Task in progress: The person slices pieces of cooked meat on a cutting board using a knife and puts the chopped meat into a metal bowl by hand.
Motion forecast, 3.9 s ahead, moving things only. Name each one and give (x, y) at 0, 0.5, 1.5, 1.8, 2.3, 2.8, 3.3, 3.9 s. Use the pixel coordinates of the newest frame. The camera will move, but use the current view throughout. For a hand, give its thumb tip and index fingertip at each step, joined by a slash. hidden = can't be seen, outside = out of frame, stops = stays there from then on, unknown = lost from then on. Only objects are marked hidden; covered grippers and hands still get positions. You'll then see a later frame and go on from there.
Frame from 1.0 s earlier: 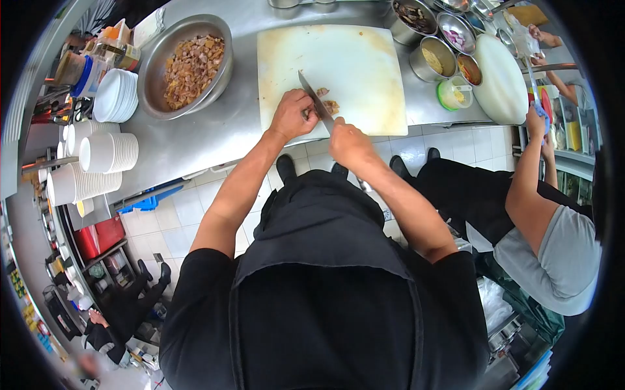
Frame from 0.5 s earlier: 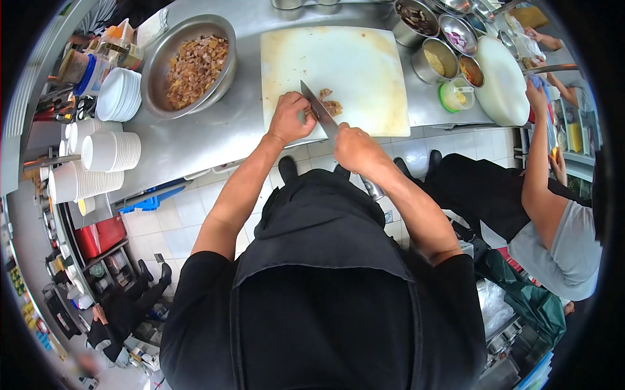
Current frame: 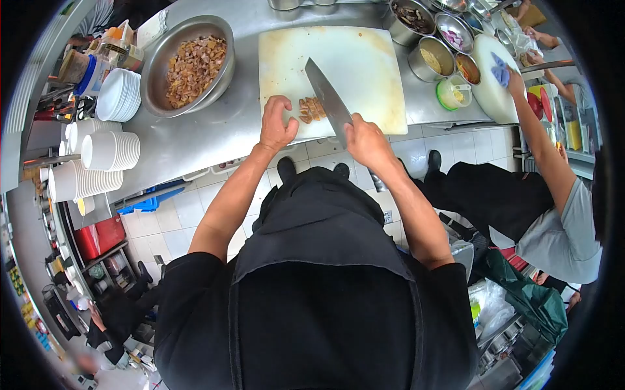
large steel kitchen knife: (340, 115) (323, 129) (301, 126) (290, 116) (351, 130) (351, 129) (354, 127) (366, 78)
small batch of cooked meat pieces: (311, 109) (311, 109) (258, 89) (165, 68) hidden hidden hidden hidden
left hand: (292, 116)/(289, 104) (302, 121)/(302, 118) (257, 69)/(249, 58) (164, 52)/(161, 51) (205, 75)/(198, 49) (177, 59)/(177, 49) (184, 58)/(181, 57) (148, 93)/(133, 99)
right hand: (347, 124)/(353, 123) (343, 146)/(342, 142) (300, 127)/(306, 134) (294, 117)/(305, 124) (354, 133)/(360, 140) (357, 134)/(362, 140) (362, 134)/(366, 140) (364, 100)/(357, 87)

